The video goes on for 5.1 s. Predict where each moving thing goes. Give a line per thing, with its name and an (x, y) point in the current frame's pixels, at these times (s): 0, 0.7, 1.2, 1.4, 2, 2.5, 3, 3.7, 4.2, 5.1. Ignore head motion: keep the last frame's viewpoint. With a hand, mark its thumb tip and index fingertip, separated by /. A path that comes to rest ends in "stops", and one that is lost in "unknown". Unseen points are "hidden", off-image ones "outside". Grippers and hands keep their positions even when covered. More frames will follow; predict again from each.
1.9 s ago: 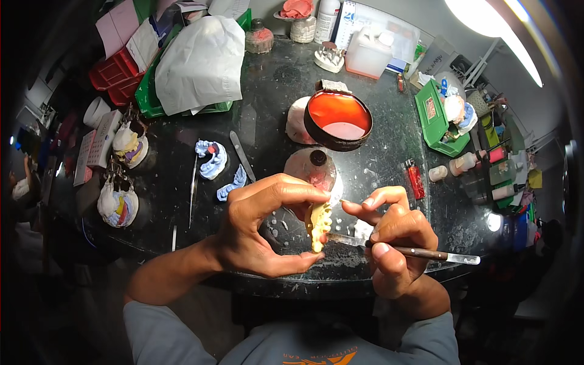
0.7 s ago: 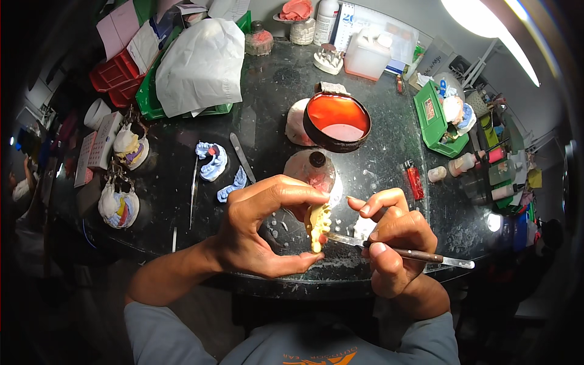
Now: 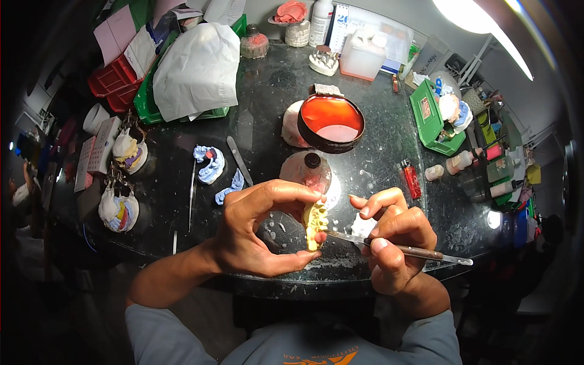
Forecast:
yellow dental cast: (315, 224) (314, 224) (311, 222) (307, 216) (303, 220) (305, 227) (306, 228) (302, 223) (292, 215) (299, 220)
wax knife with wooden handle: (398, 248) (399, 248) (398, 245) (398, 234) (393, 226) (390, 247) (387, 253) (386, 241) (371, 204) (381, 249)
left hand: (311, 256)/(316, 198) (310, 256)/(315, 197) (310, 250)/(319, 195) (310, 247)/(318, 187) (299, 252)/(304, 185) (302, 254)/(317, 193) (302, 258)/(314, 194) (301, 260)/(306, 191) (297, 244)/(293, 176) (300, 250)/(305, 184)
right hand: (375, 241)/(377, 233) (374, 240)/(374, 235) (371, 237)/(372, 230) (368, 226)/(372, 217) (362, 218)/(369, 206) (366, 241)/(365, 238) (360, 250)/(360, 243) (358, 238)/(365, 227) (344, 204)/(350, 180) (360, 250)/(360, 238)

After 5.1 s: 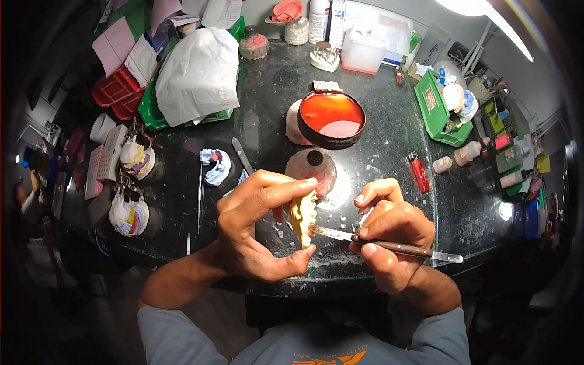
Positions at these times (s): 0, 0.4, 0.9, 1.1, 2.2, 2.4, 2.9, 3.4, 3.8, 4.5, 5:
yellow dental cast: (304, 218) (305, 218) (305, 219) (306, 217) (307, 209) (308, 208) (300, 219) (309, 237) stops
wax knife with wooden handle: (387, 245) (387, 250) (388, 251) (394, 249) (398, 233) (396, 228) (383, 201) (395, 260) (382, 276) stops
left hand: (306, 248)/(308, 182) (307, 249)/(309, 183) (306, 248)/(310, 183) (309, 248)/(307, 184) (313, 247)/(289, 179) (311, 245)/(295, 174) (290, 249)/(318, 179) (291, 263)/(329, 216) (291, 264)/(327, 216) (287, 266)/(328, 218) (287, 266)/(329, 217)
right hand: (366, 247)/(365, 235) (368, 253)/(368, 242) (370, 257)/(370, 245) (375, 257)/(376, 243) (381, 236)/(379, 218) (377, 230)/(376, 211) (360, 195)/(361, 180) (367, 251)/(373, 240) (354, 269)/(356, 259) (351, 275)/(351, 267) (352, 274)/(353, 266)

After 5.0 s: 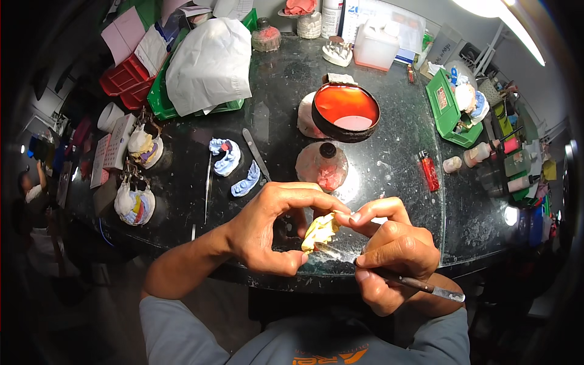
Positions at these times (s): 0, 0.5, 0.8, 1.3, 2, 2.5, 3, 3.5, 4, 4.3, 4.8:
wax knife with wooden handle: (391, 275) (400, 223) (387, 195) (397, 214) (393, 268) (392, 268) (397, 266) (399, 262) (398, 267) (398, 269) (400, 264)
left hand: (295, 260)/(339, 211) (296, 266)/(340, 222) (295, 265)/(340, 228) (292, 264)/(340, 226) (299, 262)/(336, 216) (297, 263)/(335, 216) (297, 261)/(337, 216) (299, 258)/(338, 206) (304, 254)/(340, 200) unknown
right hand: (361, 269)/(363, 262) (368, 216)/(377, 198) (362, 193)/(365, 170) (371, 209)/(375, 189) (367, 265)/(373, 255) (362, 265)/(371, 257) (367, 262)/(374, 253) (374, 257)/(382, 249) (371, 263)/(377, 255) (371, 262)/(376, 256) (372, 258)/(379, 252)

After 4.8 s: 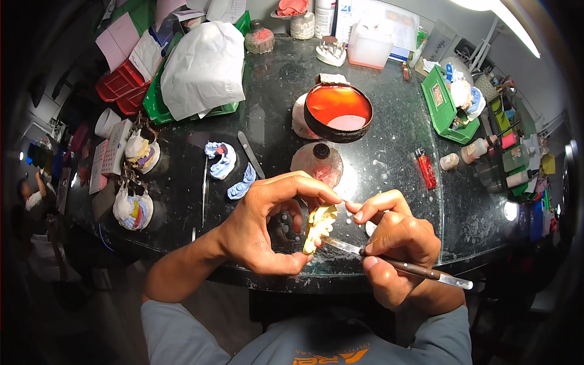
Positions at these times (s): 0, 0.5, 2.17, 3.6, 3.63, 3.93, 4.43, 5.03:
wax knife with wooden handle: (397, 264) (402, 259) (395, 261) (394, 269) (397, 268) (406, 252) stops
left hand: (302, 258)/(331, 200) (303, 253)/(325, 195) (304, 250)/(333, 188) (304, 251)/(330, 188) (305, 251)/(329, 188) (307, 247)/(325, 186) (314, 246)/(332, 185) (308, 246)/(327, 190)
right hand: (368, 258)/(375, 252) (377, 254)/(382, 249) (369, 258)/(368, 249) (365, 264)/(369, 256) (368, 263)/(372, 255) (377, 243)/(380, 235) (372, 241)/(374, 235) (372, 241)/(374, 235)

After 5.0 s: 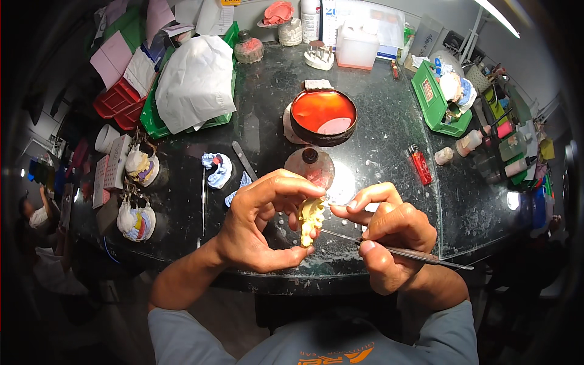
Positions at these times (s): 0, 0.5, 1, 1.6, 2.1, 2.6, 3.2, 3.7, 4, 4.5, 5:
yellow dental cast: (312, 220) (312, 219) (307, 215) (291, 204) (303, 210) (301, 211) (301, 213) (302, 214) (305, 217) stops
wax knife with wooden handle: (396, 252) (397, 252) (401, 247) (381, 221) (378, 255) (374, 255) (373, 260) (389, 257) stops
left hand: (303, 248)/(317, 193) (307, 247)/(320, 188) (304, 240)/(314, 183) (295, 232)/(287, 172) (297, 242)/(312, 172) (291, 242)/(313, 174) (292, 247)/(310, 178) (301, 247)/(306, 186) (300, 246)/(309, 189) (302, 244)/(313, 188) (303, 240)/(315, 188)
right hand: (364, 241)/(366, 235) (367, 241)/(370, 236) (367, 235)/(371, 227) (349, 211)/(356, 197) (349, 245)/(351, 234) (345, 243)/(345, 240) (352, 249)/(345, 244) (359, 243)/(363, 239) (354, 242)/(359, 235) (353, 240)/(358, 238) (349, 248)/(355, 243)

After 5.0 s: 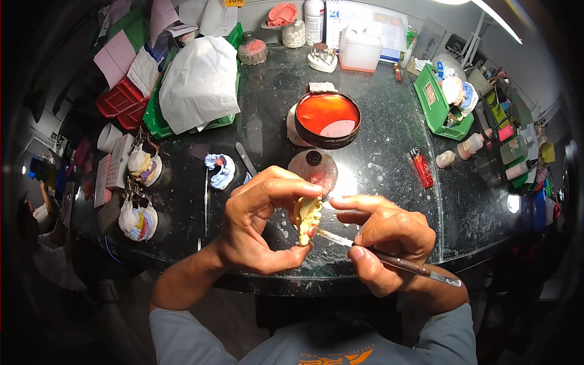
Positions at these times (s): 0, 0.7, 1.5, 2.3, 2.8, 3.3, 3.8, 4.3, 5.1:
yellow dental cast: (308, 219) (310, 217) (311, 214) (287, 190) (298, 191) (298, 189) (307, 199) (312, 205) (312, 205)
wax knife with wooden handle: (390, 259) (384, 268) (392, 259) (404, 167) (424, 140) (436, 147) (402, 213) (398, 220) (398, 224)
left hand: (306, 241)/(319, 189) (305, 247)/(314, 189) (308, 250)/(310, 180) (295, 221)/(274, 158) (299, 220)/(283, 158) (301, 221)/(284, 154) (308, 234)/(305, 163) (309, 239)/(314, 171) (309, 240)/(314, 171)
right hand: (352, 249)/(358, 244) (351, 258)/(355, 250) (363, 251)/(367, 239) (369, 163)/(380, 144) (391, 129)/(390, 123) (413, 132)/(408, 132) (382, 205)/(378, 199) (373, 215)/(370, 209) (373, 218)/(371, 213)

